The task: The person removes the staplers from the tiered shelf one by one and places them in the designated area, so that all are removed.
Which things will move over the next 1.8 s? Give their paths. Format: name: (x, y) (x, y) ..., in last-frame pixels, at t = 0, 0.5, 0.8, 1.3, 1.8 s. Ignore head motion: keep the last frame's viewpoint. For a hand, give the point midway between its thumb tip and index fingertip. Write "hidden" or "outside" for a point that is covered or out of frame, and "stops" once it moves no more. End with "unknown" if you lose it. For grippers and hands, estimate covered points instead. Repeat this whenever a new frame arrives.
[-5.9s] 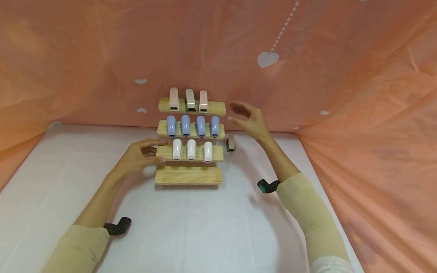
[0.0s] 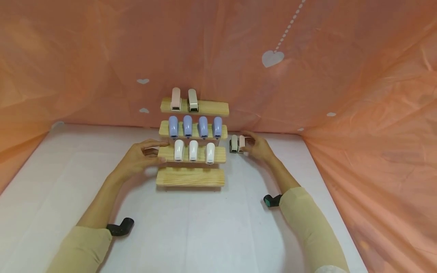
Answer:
right hand: (238, 140) (239, 128) (236, 120) (226, 109) unknown

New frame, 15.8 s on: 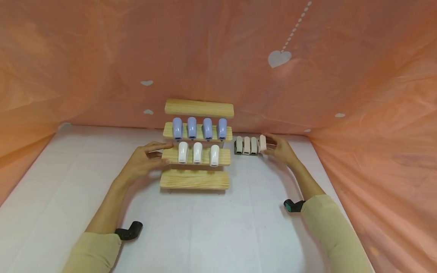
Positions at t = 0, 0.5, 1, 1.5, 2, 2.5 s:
right hand: (260, 143) (258, 146) (258, 145) (259, 140) (255, 136) (244, 132)

